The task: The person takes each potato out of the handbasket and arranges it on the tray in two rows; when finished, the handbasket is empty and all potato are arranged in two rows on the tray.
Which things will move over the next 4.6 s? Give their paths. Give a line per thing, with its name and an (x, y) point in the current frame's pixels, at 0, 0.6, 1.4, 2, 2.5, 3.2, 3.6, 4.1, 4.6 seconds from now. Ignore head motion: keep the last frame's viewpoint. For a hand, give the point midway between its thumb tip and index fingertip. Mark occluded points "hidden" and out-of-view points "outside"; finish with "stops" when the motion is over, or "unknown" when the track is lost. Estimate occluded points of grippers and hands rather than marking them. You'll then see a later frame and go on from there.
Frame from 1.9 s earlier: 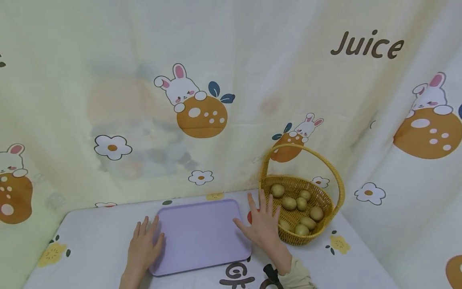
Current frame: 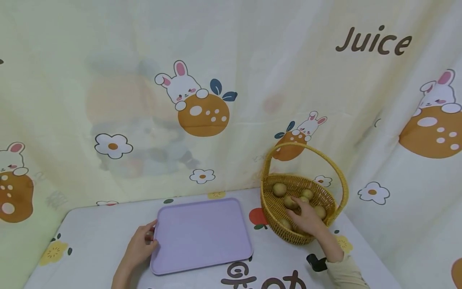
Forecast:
small yellow-brown potato: (287, 225) (286, 224) (285, 223) (280, 215) (277, 205) (264, 200) (242, 203) (212, 213) (197, 224)
right hand: (295, 202) (288, 211) (288, 220) (284, 211) (283, 201) (270, 195) (250, 198) (221, 207) (206, 220)

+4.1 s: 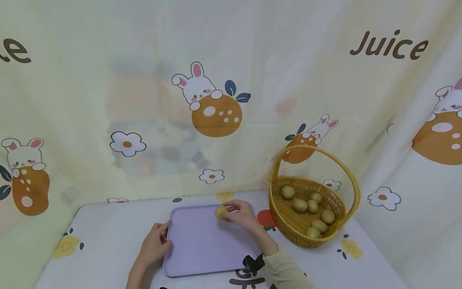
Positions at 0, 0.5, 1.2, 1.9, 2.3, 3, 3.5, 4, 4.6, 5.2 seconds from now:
small yellow-brown potato: (221, 213) (206, 224) (199, 223) stops
right hand: (230, 207) (215, 220) (208, 219) (208, 217) (213, 214) (230, 210) (248, 202) (272, 184) (291, 181) (294, 188)

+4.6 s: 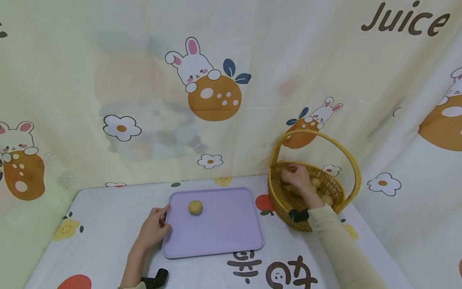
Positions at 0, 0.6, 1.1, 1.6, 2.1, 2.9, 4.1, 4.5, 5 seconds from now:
small yellow-brown potato: (286, 178) (286, 177) (285, 173) (276, 175) (235, 193) (213, 208) stops
right hand: (291, 168) (294, 175) (293, 169) (282, 172) (243, 190) (221, 204) (291, 176) (302, 182) (305, 192)

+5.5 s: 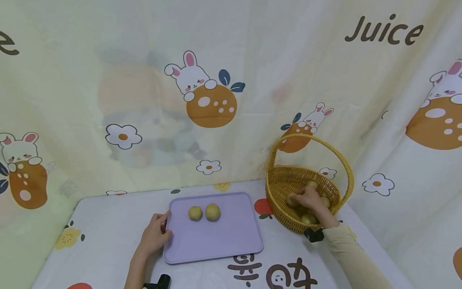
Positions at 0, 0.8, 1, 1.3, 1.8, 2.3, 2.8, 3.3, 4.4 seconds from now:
small yellow-brown potato: (293, 200) (281, 194) (279, 191) (276, 188) (252, 192) (229, 209) (224, 212) stops
right hand: (301, 197) (288, 187) (286, 186) (283, 182) (260, 186) (237, 202) (233, 205) (233, 205) (227, 205)

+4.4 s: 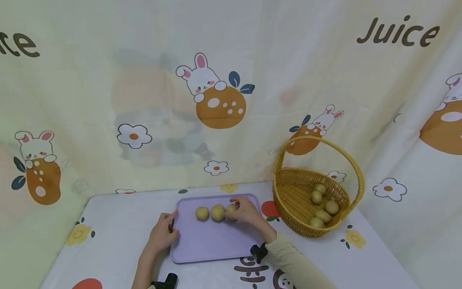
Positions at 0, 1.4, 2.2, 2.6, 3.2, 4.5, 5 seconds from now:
right hand: (234, 206) (227, 211) (235, 209) (239, 207) (271, 186) (318, 191) (317, 193)

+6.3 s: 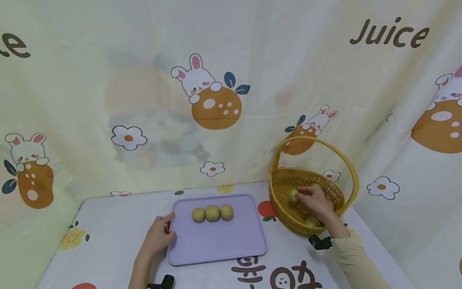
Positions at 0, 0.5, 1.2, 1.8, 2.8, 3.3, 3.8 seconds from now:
small yellow-brown potato: (295, 196) (288, 193) (281, 191) (259, 196) (241, 212) stops
right hand: (301, 190) (295, 188) (289, 186) (267, 190) (249, 207) stops

